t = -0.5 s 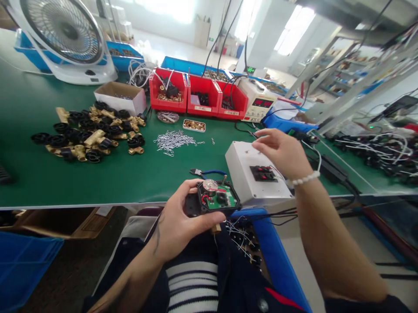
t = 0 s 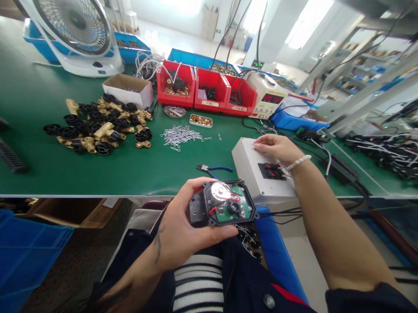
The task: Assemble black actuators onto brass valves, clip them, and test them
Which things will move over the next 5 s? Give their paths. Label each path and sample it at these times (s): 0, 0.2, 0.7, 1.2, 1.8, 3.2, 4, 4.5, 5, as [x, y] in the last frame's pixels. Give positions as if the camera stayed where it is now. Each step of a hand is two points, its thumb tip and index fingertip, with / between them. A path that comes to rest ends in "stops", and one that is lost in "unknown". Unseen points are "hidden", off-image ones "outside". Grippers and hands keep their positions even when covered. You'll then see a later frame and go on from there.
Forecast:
black actuator with brass valve fitted: [223, 204] [221, 204] [221, 198] [217, 198] [214, 202] [213, 195] [201, 193] stops
left hand: [235, 227]/[219, 184] [217, 199]/[219, 184] [207, 186]/[221, 186] [203, 190]/[212, 181] [207, 195]/[211, 182] [198, 183]/[212, 178] [183, 181]/[206, 184] [188, 183]/[207, 188] [179, 178]/[205, 186]
right hand: [252, 147]/[254, 145] [252, 148]/[252, 144] [253, 144]/[251, 145] [253, 144]/[251, 145] [253, 144]/[251, 145] [256, 140]/[255, 147] [258, 137]/[255, 146] [257, 140]/[254, 146] [256, 141]/[254, 146]

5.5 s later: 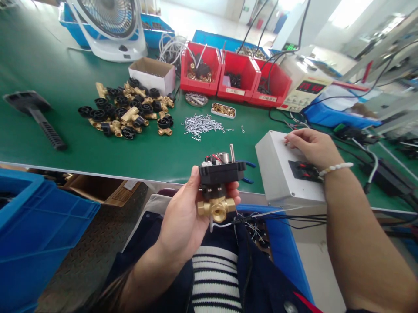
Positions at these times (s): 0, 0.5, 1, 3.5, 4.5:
white test lead with black connector: hidden hidden hidden [241, 218] [247, 228]
left hand: [197, 167]/[226, 173] [198, 166]/[226, 173] [197, 167]/[224, 170] [206, 166]/[213, 165] [209, 168]/[214, 165]

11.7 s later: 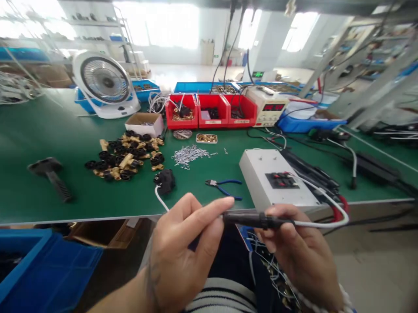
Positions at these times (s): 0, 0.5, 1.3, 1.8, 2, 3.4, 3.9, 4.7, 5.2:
black actuator with white cable: [165, 181] [165, 181] [165, 181] [165, 181] [163, 179] [208, 223] [207, 228] [202, 196] [181, 184]
white test lead with black connector: [274, 223] [273, 224] [267, 226] [246, 237] [233, 232] hidden hidden hidden hidden
left hand: [213, 215]/[230, 193] [239, 232]/[244, 221] [230, 226]/[232, 233] [159, 177]/[145, 173] [168, 180]/[153, 176] [200, 228]/[200, 241] unknown
right hand: [284, 223]/[271, 216] [285, 222]/[271, 217] [271, 227]/[264, 219] [250, 234]/[241, 244] [248, 256]/[247, 264] [250, 225]/[211, 203] [229, 203]/[208, 215] [200, 203]/[208, 188] [196, 198]/[205, 181]

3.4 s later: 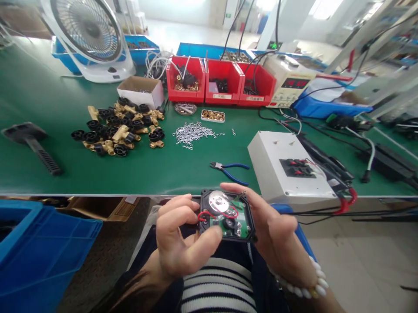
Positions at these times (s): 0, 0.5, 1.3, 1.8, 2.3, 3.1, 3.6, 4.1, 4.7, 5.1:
black actuator with white cable: [225, 216] [226, 224] [211, 180] [185, 164] [185, 164] [189, 165] [185, 164] [196, 173] [196, 178] [203, 182]
brass valve with black collar: hidden hidden hidden [127, 131] [212, 195] [216, 208] [213, 205] [206, 212] [208, 216] [210, 210]
right hand: [278, 220]/[221, 188] [250, 191]/[217, 201] [206, 187]/[214, 171] [201, 181]/[210, 163] [216, 209]/[211, 183] [218, 225]/[217, 194] [222, 210]/[210, 195] [216, 209]/[200, 197] [218, 216]/[202, 198] [213, 212]/[205, 191]

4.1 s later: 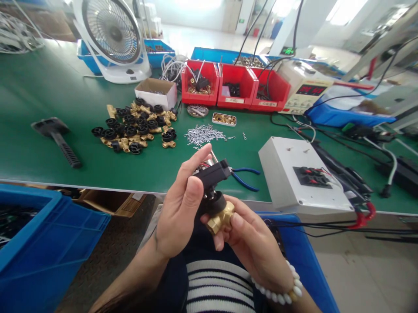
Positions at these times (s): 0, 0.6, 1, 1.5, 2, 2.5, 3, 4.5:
black actuator with white cable: [212, 175] [212, 180] [219, 184] [229, 185] [194, 170] [195, 171] stops
brass valve with black collar: [219, 214] [222, 218] [223, 213] [236, 218] [203, 183] [203, 187] [204, 196] [204, 186]
left hand: [195, 179]/[206, 148] [194, 183]/[213, 157] [216, 201]/[217, 159] [238, 228]/[218, 177] [205, 188]/[186, 165] [205, 192]/[186, 167] [208, 202]/[186, 166] [207, 191]/[190, 163]
right hand: [231, 212]/[213, 199] [233, 219]/[216, 200] [228, 215]/[218, 194] [262, 186]/[240, 170] [203, 147]/[206, 146] [204, 147]/[201, 148] [210, 159]/[209, 163] [235, 180]/[237, 169]

